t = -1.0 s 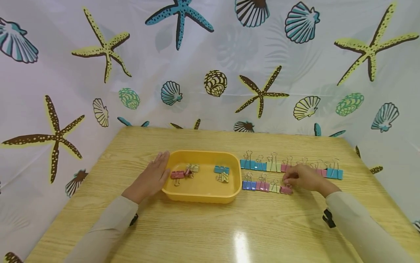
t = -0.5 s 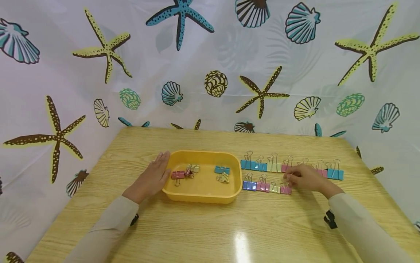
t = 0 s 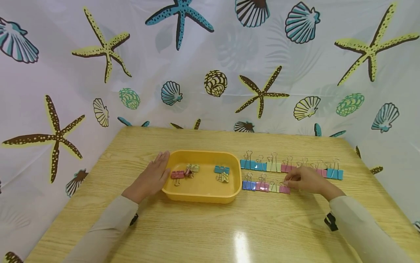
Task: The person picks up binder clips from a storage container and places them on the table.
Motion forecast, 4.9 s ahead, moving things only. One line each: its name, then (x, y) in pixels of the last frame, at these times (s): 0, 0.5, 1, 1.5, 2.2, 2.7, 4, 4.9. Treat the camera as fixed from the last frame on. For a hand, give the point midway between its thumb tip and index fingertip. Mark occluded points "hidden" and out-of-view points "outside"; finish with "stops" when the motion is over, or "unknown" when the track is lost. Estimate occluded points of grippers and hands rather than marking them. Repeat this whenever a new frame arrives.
small yellow binder clip: (224, 178) (224, 178) (224, 178) (224, 178) (224, 178) (223, 178) (225, 174) (275, 160)
right hand: (281, 181) (281, 180) (267, 166) (231, 162) (220, 173) (221, 174) (223, 168) (273, 157)

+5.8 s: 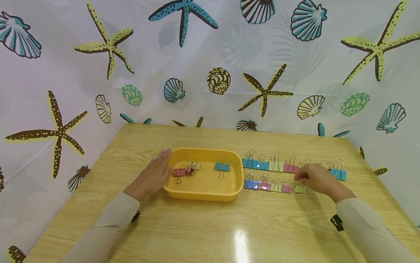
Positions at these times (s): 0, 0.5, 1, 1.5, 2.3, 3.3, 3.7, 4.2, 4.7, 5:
large blue binder clip: (222, 167) (222, 167) (222, 167) (222, 167) (222, 167) (220, 168) (217, 173) (214, 167) (219, 158) (233, 152)
right hand: (293, 179) (290, 179) (289, 178) (284, 171) (222, 155) (219, 160) (219, 158) (222, 154) (227, 153) (242, 148)

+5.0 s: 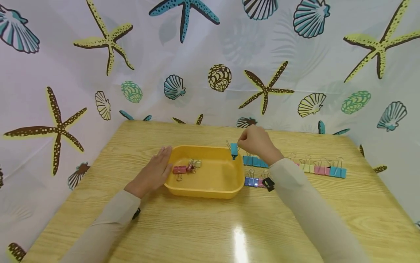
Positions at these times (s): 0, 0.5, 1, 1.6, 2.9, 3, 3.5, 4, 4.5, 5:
large blue binder clip: (234, 150) (276, 150) (309, 171) (314, 185) (313, 188) stops
right hand: (243, 146) (281, 146) (311, 165) (316, 180) (308, 176) (308, 176) (306, 175) (308, 173) (287, 155) (240, 147)

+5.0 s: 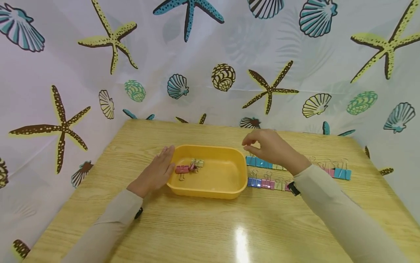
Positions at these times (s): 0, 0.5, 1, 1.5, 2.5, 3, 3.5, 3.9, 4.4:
small pink binder clip: (192, 167) (192, 167) (192, 167) (193, 169) (195, 174) (195, 171) (205, 166) (235, 159) (293, 159)
right hand: (243, 147) (212, 151) (201, 170) (199, 169) (200, 166) (199, 166) (207, 162) (235, 154) (290, 152)

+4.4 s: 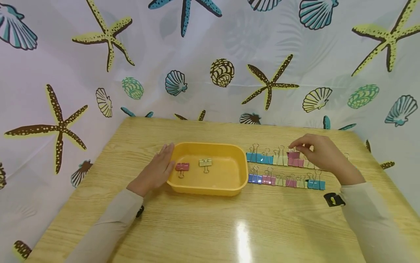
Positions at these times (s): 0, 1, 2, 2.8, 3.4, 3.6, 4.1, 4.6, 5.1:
small pink binder clip: (293, 155) (332, 187) stops
right hand: (290, 148) (325, 178) (325, 178) (265, 157) (222, 146) (216, 150) (206, 161) (207, 159) (208, 157)

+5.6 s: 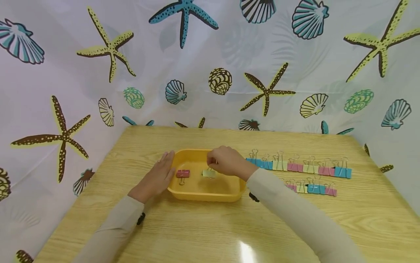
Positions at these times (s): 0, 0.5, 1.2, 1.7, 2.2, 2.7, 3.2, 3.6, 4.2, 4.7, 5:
large yellow binder clip: (209, 173) (251, 162) (346, 183) (349, 195) (345, 193) (344, 192) (343, 191) stops
right hand: (211, 164) (251, 152) (336, 169) (338, 179) (339, 177) (337, 176) (335, 176) (334, 177) (298, 163) (230, 155) (210, 156)

